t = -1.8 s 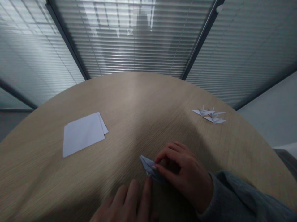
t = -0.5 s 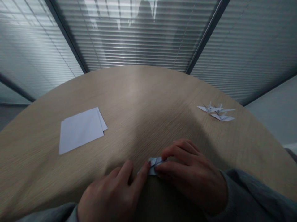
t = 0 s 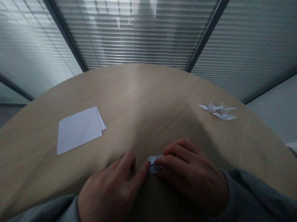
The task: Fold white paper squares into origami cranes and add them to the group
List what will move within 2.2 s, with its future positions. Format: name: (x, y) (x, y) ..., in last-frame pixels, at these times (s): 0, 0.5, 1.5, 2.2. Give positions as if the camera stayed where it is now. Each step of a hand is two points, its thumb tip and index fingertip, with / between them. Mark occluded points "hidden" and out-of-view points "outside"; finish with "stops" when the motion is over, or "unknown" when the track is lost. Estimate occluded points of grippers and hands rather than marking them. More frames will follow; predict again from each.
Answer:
left hand: (126, 175)/(146, 163) (128, 176)/(148, 164) (136, 167)/(137, 172) (135, 168)/(138, 174)

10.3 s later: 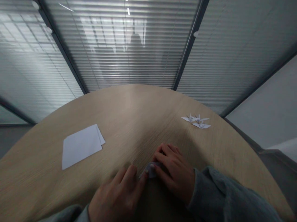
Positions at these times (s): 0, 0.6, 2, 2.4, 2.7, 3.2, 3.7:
left hand: (132, 189)/(147, 173) (127, 187)/(145, 172) (139, 174)/(141, 178) (138, 174)/(139, 180) (137, 171)/(140, 177) (138, 173)/(139, 178) (136, 172)/(138, 178)
right hand: (153, 164)/(154, 166) (154, 162)/(153, 165) (154, 170)/(153, 172) (154, 169)/(154, 170) (154, 167)/(155, 170) stops

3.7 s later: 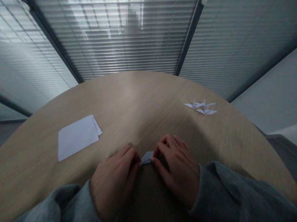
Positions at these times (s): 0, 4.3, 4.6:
right hand: (156, 156)/(156, 157) (161, 161)/(161, 171) (157, 154)/(153, 152)

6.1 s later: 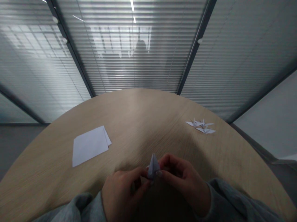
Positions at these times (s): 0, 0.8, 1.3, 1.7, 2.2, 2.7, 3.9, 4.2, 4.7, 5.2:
partly folded white paper crane: (153, 168) (154, 175) (153, 179) (151, 173) (149, 170) (148, 175) (148, 176) (147, 175) (147, 174) (148, 173)
left hand: (144, 180)/(150, 180) (142, 178)/(146, 187) (145, 178)/(145, 185) (140, 172)/(142, 182) (139, 167)/(139, 179) (139, 169)/(139, 179) (141, 178)/(144, 177) (141, 178)/(144, 178) (142, 176)/(141, 180) (141, 174)/(139, 179)
right hand: (156, 171)/(160, 171) (157, 170)/(159, 172) (155, 175)/(158, 179) (156, 169)/(160, 173) (159, 167)/(158, 171) (156, 173)/(152, 171) (152, 175)/(148, 174) (152, 176)/(152, 179) (154, 174)/(153, 176) (153, 173)/(155, 173)

